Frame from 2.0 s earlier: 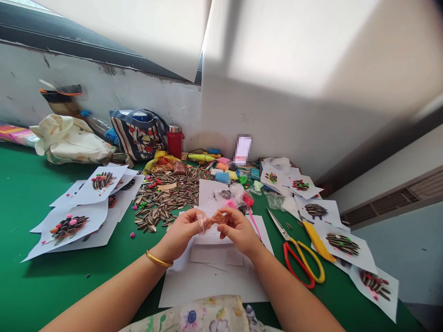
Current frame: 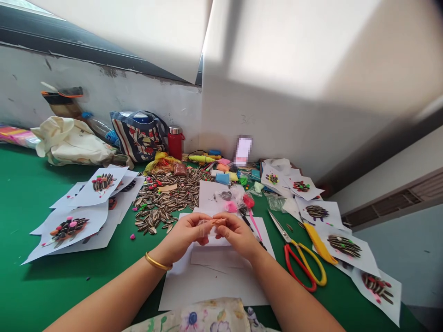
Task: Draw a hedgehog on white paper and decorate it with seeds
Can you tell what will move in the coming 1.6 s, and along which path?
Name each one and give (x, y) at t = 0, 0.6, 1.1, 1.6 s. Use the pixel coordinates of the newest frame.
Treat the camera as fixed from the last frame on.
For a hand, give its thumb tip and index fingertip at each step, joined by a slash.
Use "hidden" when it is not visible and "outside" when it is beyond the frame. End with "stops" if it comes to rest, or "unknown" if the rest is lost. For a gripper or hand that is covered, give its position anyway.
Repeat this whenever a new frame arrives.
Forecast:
left hand: (212, 224)/(214, 223) (210, 219)/(208, 225) (211, 221)/(210, 218) (213, 225)/(204, 228)
right hand: (219, 227)/(214, 220) (219, 229)/(216, 212) (221, 222)/(220, 211) (217, 225)/(217, 230)

